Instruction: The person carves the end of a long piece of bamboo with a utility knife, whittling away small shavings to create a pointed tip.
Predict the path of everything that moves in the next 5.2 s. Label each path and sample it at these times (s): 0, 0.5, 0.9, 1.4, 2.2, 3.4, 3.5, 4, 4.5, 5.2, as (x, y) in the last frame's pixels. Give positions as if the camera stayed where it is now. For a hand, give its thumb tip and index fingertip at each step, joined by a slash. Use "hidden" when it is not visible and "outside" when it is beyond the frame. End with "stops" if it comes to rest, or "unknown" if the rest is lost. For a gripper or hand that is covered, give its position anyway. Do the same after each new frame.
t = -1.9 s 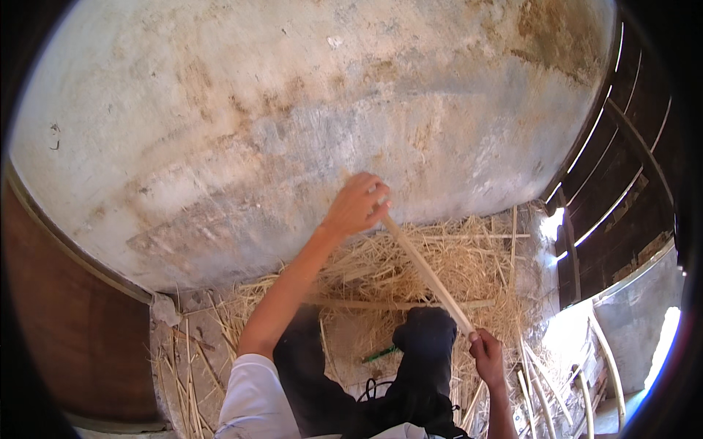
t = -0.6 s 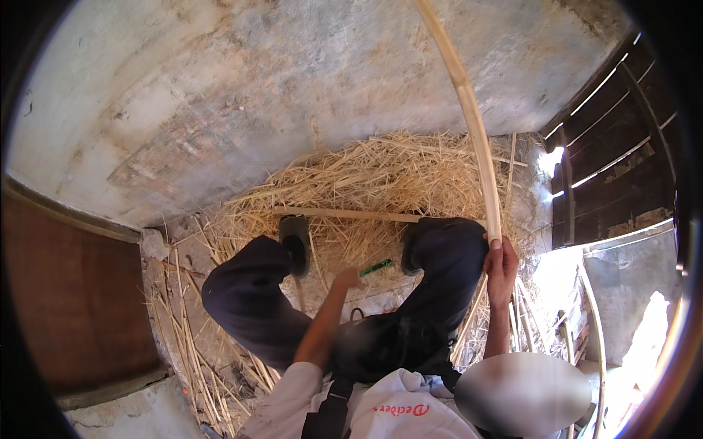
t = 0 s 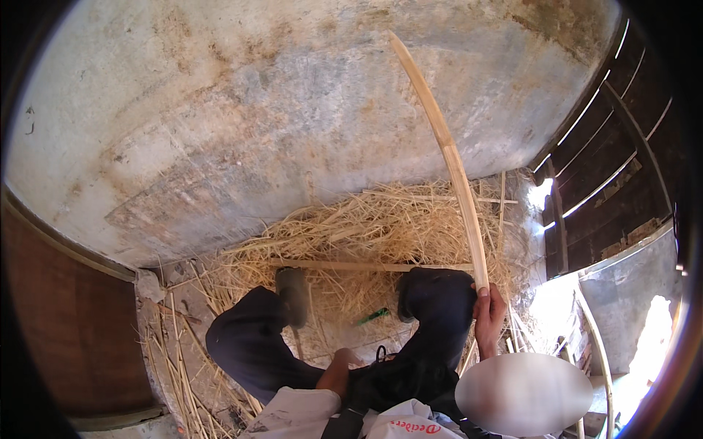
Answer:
long pointed bamboo strip: (472, 225) (478, 225) (481, 230) (445, 231) (194, 243) (252, 253) (250, 255) (255, 258) (276, 245) (241, 268)
green utility knife: (372, 316) (372, 316) (372, 316) (372, 316) (372, 316) (372, 316) (372, 316) (372, 316) (367, 303) (427, 315)
left hand: (359, 367)/(353, 365) (369, 337)/(363, 342) (351, 283)/(351, 285) (328, 266)/(327, 277) (245, 249)/(238, 234) (248, 330)/(251, 324) (249, 332)/(251, 326) (255, 335)/(257, 327) (267, 288)/(267, 284) (248, 318)/(253, 306)
right hand: (486, 287)/(474, 289) (488, 281)/(473, 285) (489, 282)/(474, 286) (464, 298)/(454, 286) (374, 240)/(370, 232) (369, 317)/(371, 303) (368, 317)/(369, 302) (367, 319)/(370, 310) (374, 302)/(364, 279) (433, 274)/(430, 247)

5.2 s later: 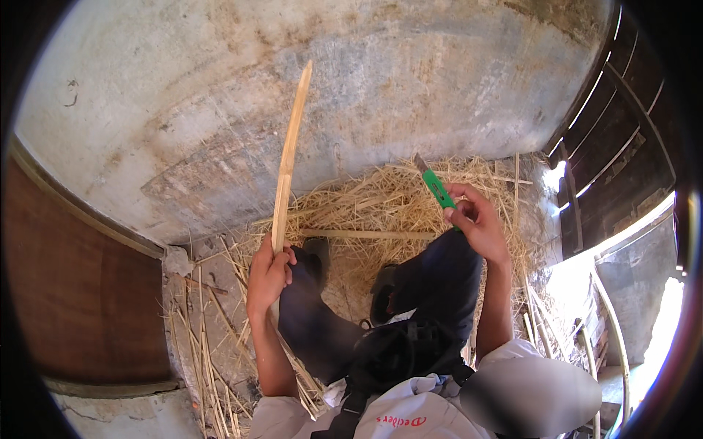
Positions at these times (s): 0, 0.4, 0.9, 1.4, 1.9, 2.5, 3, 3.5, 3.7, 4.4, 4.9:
long pointed bamboo strip: (281, 209) (287, 214) (289, 213) (305, 210) (340, 212) (396, 205) (357, 186) (384, 117) (390, 118) (375, 176) (380, 194)
green utility knife: (437, 190) (442, 199) (446, 205) (449, 211) (460, 200) (456, 139) (407, 118) (349, 237) (361, 217) (432, 128) (441, 142)
left hand: (283, 255)/(289, 244) (288, 257)/(295, 247) (291, 257)/(297, 245) (304, 255)/(308, 243) (329, 269)/(341, 248) (361, 267)/(371, 255) (361, 201)/(361, 193) (383, 132)/(375, 135) (386, 132)/(378, 137) (364, 187)/(382, 198) (359, 219)/(375, 217)
right hand: (450, 214)/(446, 190) (454, 223)/(451, 201) (460, 228)/(457, 208) (455, 237)/(453, 218) (463, 222)/(453, 211) (421, 181)/(418, 165) (403, 151)/(405, 136) (353, 263)/(351, 242) (359, 246)/(359, 224) (417, 164)/(415, 150) (412, 189)/(411, 166)

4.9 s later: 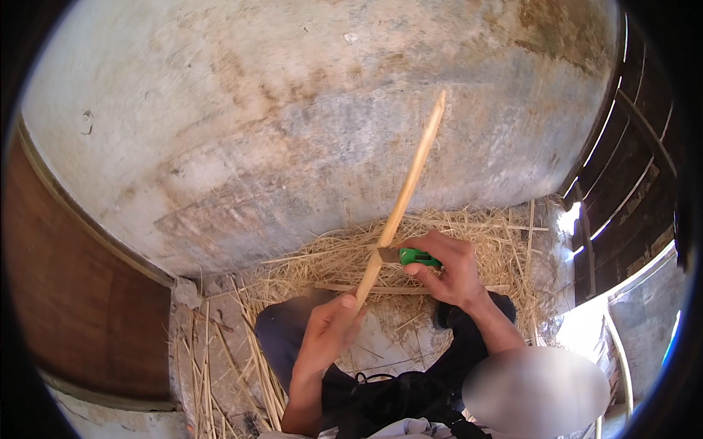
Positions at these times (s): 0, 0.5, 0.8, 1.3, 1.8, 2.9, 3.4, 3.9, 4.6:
long pointed bamboo strip: (372, 269) (367, 272) (362, 275) (355, 289) (358, 313) (359, 288) (353, 293) (356, 312) (347, 304)
green utility knife: (411, 257) (406, 261) (401, 262) (398, 256) (458, 193) (391, 282) (380, 282) (406, 240) (431, 229)
left hand: (347, 296)/(367, 289) (357, 304)/(353, 283) (354, 308)/(350, 287) (349, 317)/(346, 301) (348, 348)/(346, 337) (363, 305)/(358, 289) (358, 308)/(349, 292) (360, 324)/(353, 308) (345, 319)/(360, 311)
right hand: (403, 268)/(403, 244) (403, 274)/(403, 243) (397, 275)/(397, 244) (394, 265)/(393, 239) (454, 193)/(439, 192) (390, 295)/(382, 263) (384, 294)/(375, 262) (402, 251)/(399, 222) (423, 237)/(422, 227)

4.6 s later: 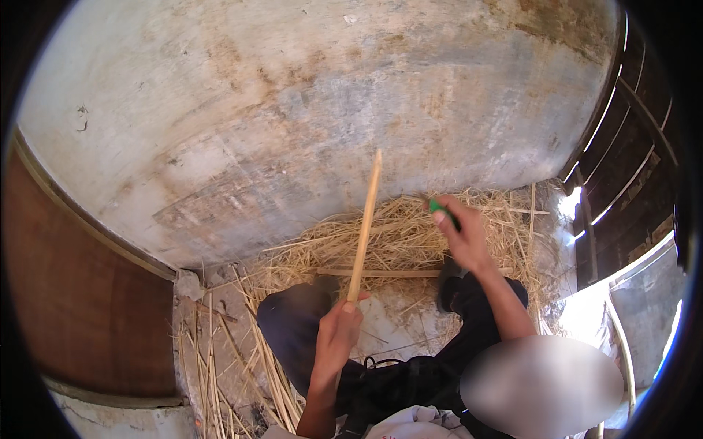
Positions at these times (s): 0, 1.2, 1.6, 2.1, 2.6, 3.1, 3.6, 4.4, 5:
long pointed bamboo strip: (355, 288) (385, 319) (380, 295) (386, 292) (384, 295) (390, 293) (386, 303) (390, 294) (375, 273)
green utility knife: (438, 209) (480, 155) (419, 227) (430, 220) (430, 218) (437, 217) (434, 217) (442, 210) (435, 226)
left hand: (353, 303)/(367, 294) (373, 345)/(374, 332) (373, 311)/(387, 307) (232, 427)/(365, 374) unknown
right hand: (430, 217)/(429, 207) (478, 154)/(466, 155) (396, 243)/(393, 231) (405, 232)/(401, 229) (406, 232)/(405, 231) (414, 230)/(413, 230) (411, 230)/(416, 235) (417, 217)/(419, 224) (436, 229)/(427, 224)

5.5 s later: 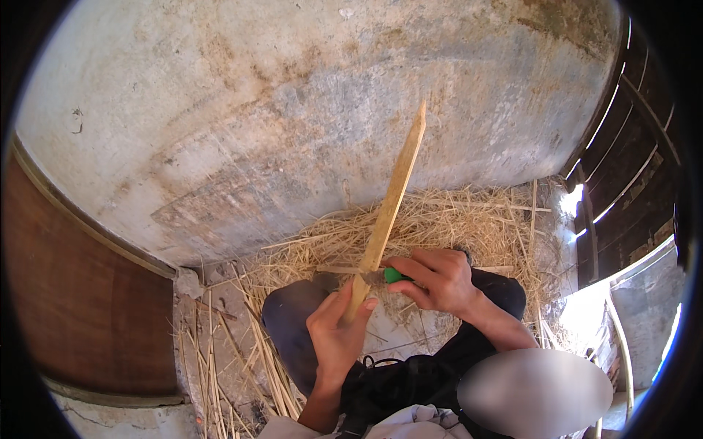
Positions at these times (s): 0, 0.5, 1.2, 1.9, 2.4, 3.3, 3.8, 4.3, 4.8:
long pointed bamboo strip: (365, 274) (367, 297) (362, 279) (380, 320) (365, 295) (361, 296) (365, 311) (365, 302) (356, 302)
green utility knife: (392, 275) (440, 192) (380, 284) (454, 171) (386, 277) (398, 252) (466, 188) (443, 219) (455, 208)
left hand: (368, 299)/(353, 277) (372, 317)/(359, 301) (357, 308)/(356, 295) (366, 338)/(366, 324) (361, 318)/(363, 306) (363, 320)/(354, 306) (361, 332)/(360, 315) (365, 325)/(358, 311) (356, 327)/(360, 311)
right hand: (391, 289)/(391, 261) (435, 200)/(441, 185) (378, 296)/(378, 271) (453, 177)/(453, 173) (382, 289)/(388, 269) (391, 261)/(398, 238) (457, 193)/(452, 184) (417, 229)/(413, 231) (441, 204)/(441, 188)

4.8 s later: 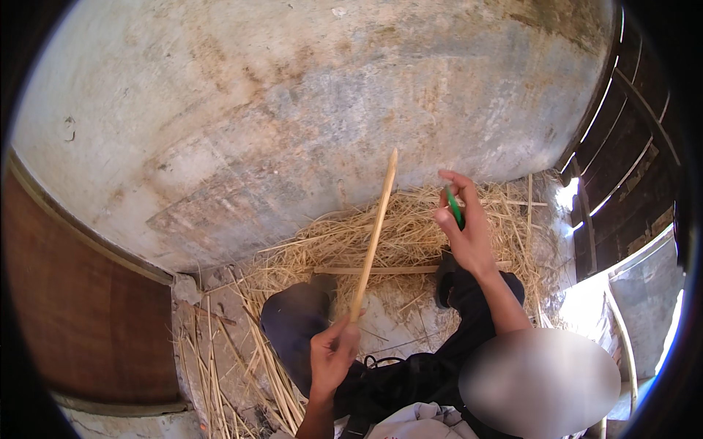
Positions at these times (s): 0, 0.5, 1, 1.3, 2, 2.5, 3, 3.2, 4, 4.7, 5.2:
long pointed bamboo strip: (357, 303) (358, 285) (355, 285) (355, 290) (378, 323) (372, 300) (359, 276) (359, 277) (359, 285) (370, 315) (348, 300)
green utility knife: (454, 205) (384, 284) (387, 271) (392, 263) (471, 153) (432, 212) (390, 284) (387, 283) (384, 281) (437, 179) (408, 240)
left hand: (357, 329)/(361, 312) (364, 317)/(352, 297) (360, 315)/(346, 295) (359, 318)/(346, 300) (376, 348)/(368, 340) (379, 320)/(367, 307) (359, 307)/(350, 286) (361, 309)/(354, 290) (361, 313)/(358, 294) (368, 343)/(371, 329) (344, 321)/(359, 309)
right hand: (440, 202)/(439, 185) (383, 298)/(383, 275) (385, 287)/(384, 261) (387, 278)/(388, 252) (469, 161)/(461, 163) (407, 222)/(397, 219) (387, 298)/(383, 273) (385, 296)/(378, 271) (381, 292)/(376, 264) (428, 183)/(430, 172) (398, 251)/(402, 235)

